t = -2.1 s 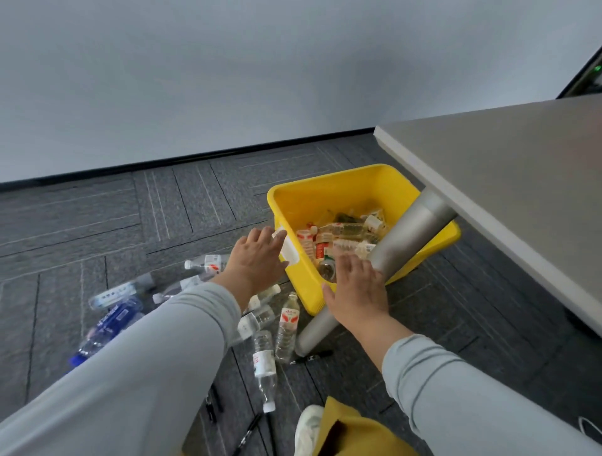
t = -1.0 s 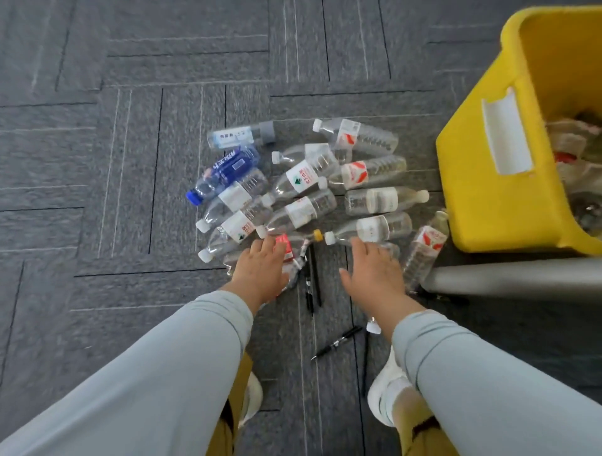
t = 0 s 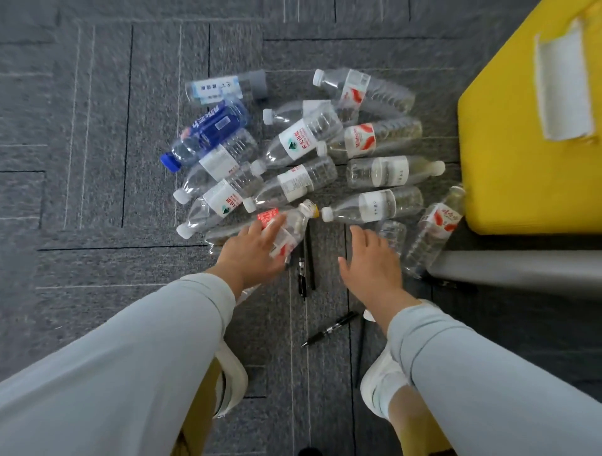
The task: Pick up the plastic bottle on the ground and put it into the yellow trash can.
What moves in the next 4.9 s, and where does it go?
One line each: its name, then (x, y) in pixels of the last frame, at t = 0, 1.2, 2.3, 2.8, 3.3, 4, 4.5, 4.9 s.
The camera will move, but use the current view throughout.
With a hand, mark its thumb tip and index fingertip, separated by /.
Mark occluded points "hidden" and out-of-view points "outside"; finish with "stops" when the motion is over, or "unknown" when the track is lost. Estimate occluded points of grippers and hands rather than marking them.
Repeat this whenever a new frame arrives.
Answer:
clear bottle with red-and-white barcode label: (284, 240) (358, 158) hidden hidden hidden hidden hidden hidden
clear bottle with green mountain logo: (389, 241) (410, 230) hidden hidden hidden hidden hidden hidden
left hand: (289, 248)/(283, 206) (358, 183)/(349, 134) unknown
right hand: (340, 253)/(354, 223) (399, 249)/(439, 208) unknown

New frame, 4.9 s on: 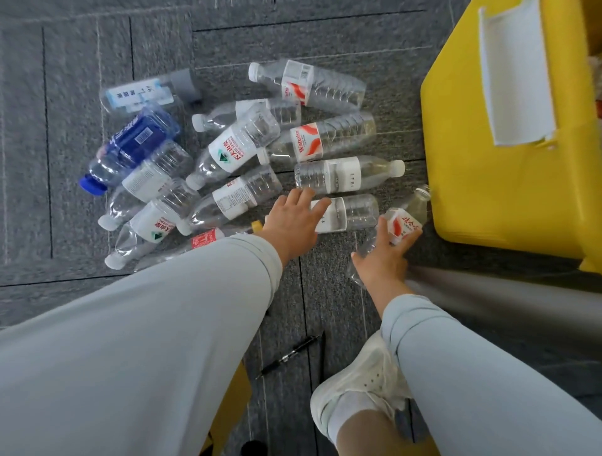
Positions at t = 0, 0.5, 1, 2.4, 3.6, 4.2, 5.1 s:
clear bottle with white label: (333, 214) (334, 218) (283, 125) hidden hidden hidden hidden
clear bottle with red swirl label: (395, 233) (407, 206) (406, 152) hidden hidden hidden hidden
yellowish clear bottle with white label: (345, 174) (345, 174) (345, 174) (345, 174) (345, 174) (345, 168) (339, 187)
clear ribbed bottle with white printed label: (232, 198) (232, 198) (232, 198) (232, 198) (232, 198) (240, 181) (218, 62)
left hand: (314, 226)/(326, 191) (310, 231)/(331, 190) (282, 174)/(271, 86) unknown
right hand: (357, 252)/(383, 215) (383, 247)/(399, 199) (392, 236)/(411, 160) unknown

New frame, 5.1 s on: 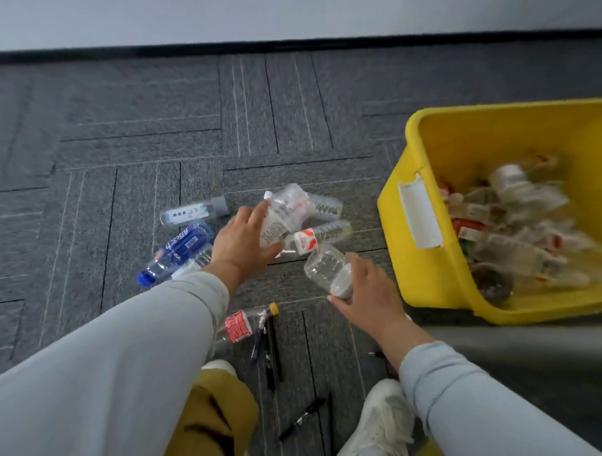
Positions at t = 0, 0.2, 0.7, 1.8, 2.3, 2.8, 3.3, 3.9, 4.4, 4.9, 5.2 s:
yellowish clear bottle with white label: (337, 275) (361, 263) outside hidden hidden hidden hidden hidden hidden hidden hidden
clear ribbed bottle with white printed label: (277, 219) (293, 204) (438, 189) hidden hidden hidden hidden hidden hidden hidden hidden
red-label bottle with yellow cap: (237, 327) (237, 327) (237, 327) (237, 327) (237, 327) (237, 327) (237, 327) (159, 292) (144, 293) (148, 273) (161, 225)
clear bottle with green mountain logo: (196, 304) (196, 304) (196, 304) (196, 304) (196, 304) (196, 304) (196, 304) (196, 304) (196, 304) (207, 312) (233, 280)
left hand: (283, 238)/(265, 194) (296, 229)/(275, 168) (431, 225)/(431, 118) (289, 314)/(277, 263) (156, 331)/(147, 291) (214, 311)/(210, 281) (226, 340)/(221, 305) (163, 314)/(137, 285) (151, 311)/(119, 291) (155, 294)/(125, 267) (170, 252)/(136, 218)
right hand: (326, 293)/(347, 249) (349, 300)/(377, 232) outside (392, 369)/(409, 303) (257, 335)/(270, 289) (270, 310)/(279, 281) (267, 311)/(273, 287) (232, 308)/(231, 282) (218, 312)/(191, 289) (214, 329)/(222, 298) (232, 311)/(246, 263)

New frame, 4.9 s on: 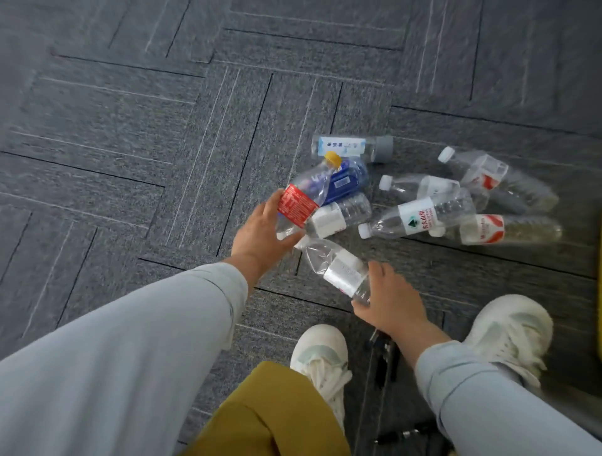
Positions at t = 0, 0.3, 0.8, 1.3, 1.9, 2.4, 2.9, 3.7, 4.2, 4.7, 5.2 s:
red-label bottle with yellow cap: (300, 203) (377, 145) hidden hidden hidden hidden hidden hidden hidden hidden hidden
clear bottle with green mountain logo: (342, 271) (440, 257) hidden hidden hidden hidden hidden hidden hidden hidden hidden
clear bottle with green mountain logo: (418, 215) (418, 215) (418, 215) (418, 215) (418, 215) (418, 215) (418, 215) (425, 215) (414, 201) (425, 204) (486, 150)
clear bottle with red swirl label: (497, 229) (497, 229) (497, 229) (497, 229) (497, 229) (497, 229) (497, 229) (497, 229) (493, 232) (472, 248) (520, 239)
left hand: (305, 231)/(280, 188) (381, 190)/(345, 127) unknown
right hand: (354, 296)/(369, 263) (437, 301)/(473, 241) unknown

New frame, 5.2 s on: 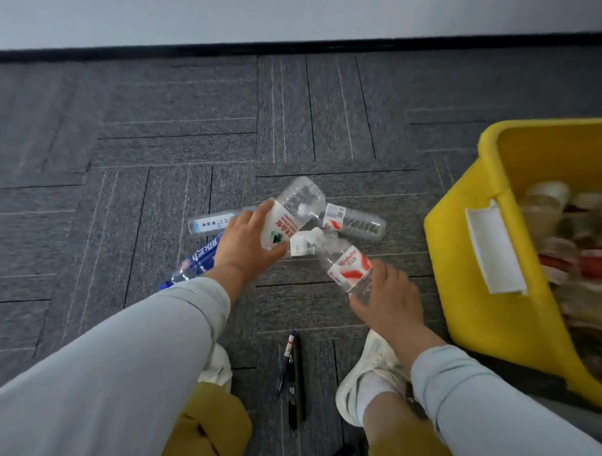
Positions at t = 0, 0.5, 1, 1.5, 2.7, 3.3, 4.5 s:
clear bottle with green mountain logo: (284, 220) (388, 149) outside outside hidden hidden hidden
clear bottle with red swirl label: (351, 269) (492, 264) outside hidden hidden hidden hidden
clear bottle with plain white label: (216, 287) (216, 287) (216, 287) (216, 287) (216, 287) (216, 287) (230, 266)
clear bottle with white label: (302, 244) (302, 244) (302, 244) (302, 244) (302, 244) (302, 244) (292, 273)
left hand: (286, 238)/(269, 196) (390, 194)/(366, 80) outside unknown
right hand: (350, 290)/(371, 261) (519, 344)/outside outside unknown

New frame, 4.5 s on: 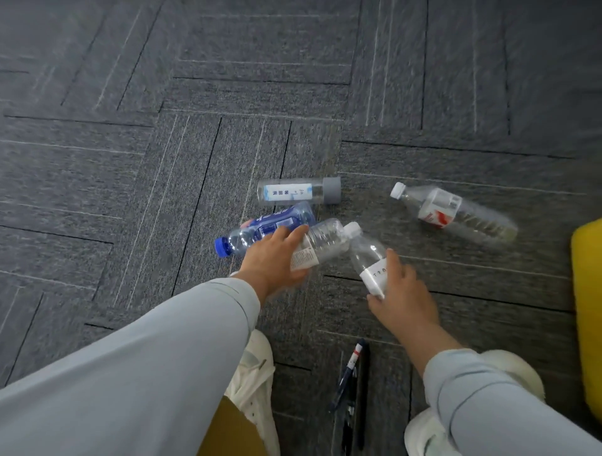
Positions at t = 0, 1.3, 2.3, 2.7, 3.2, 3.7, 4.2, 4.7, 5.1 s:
blue bottle with blue cap: (268, 228) (268, 228) (268, 228) (268, 228) (268, 228) (268, 228) (223, 189) (218, 190) (248, 149)
slim pale-blue-label bottle with grey cap: (298, 192) (298, 192) (298, 192) (298, 192) (298, 192) (298, 192) (296, 172) (290, 193) (340, 207)

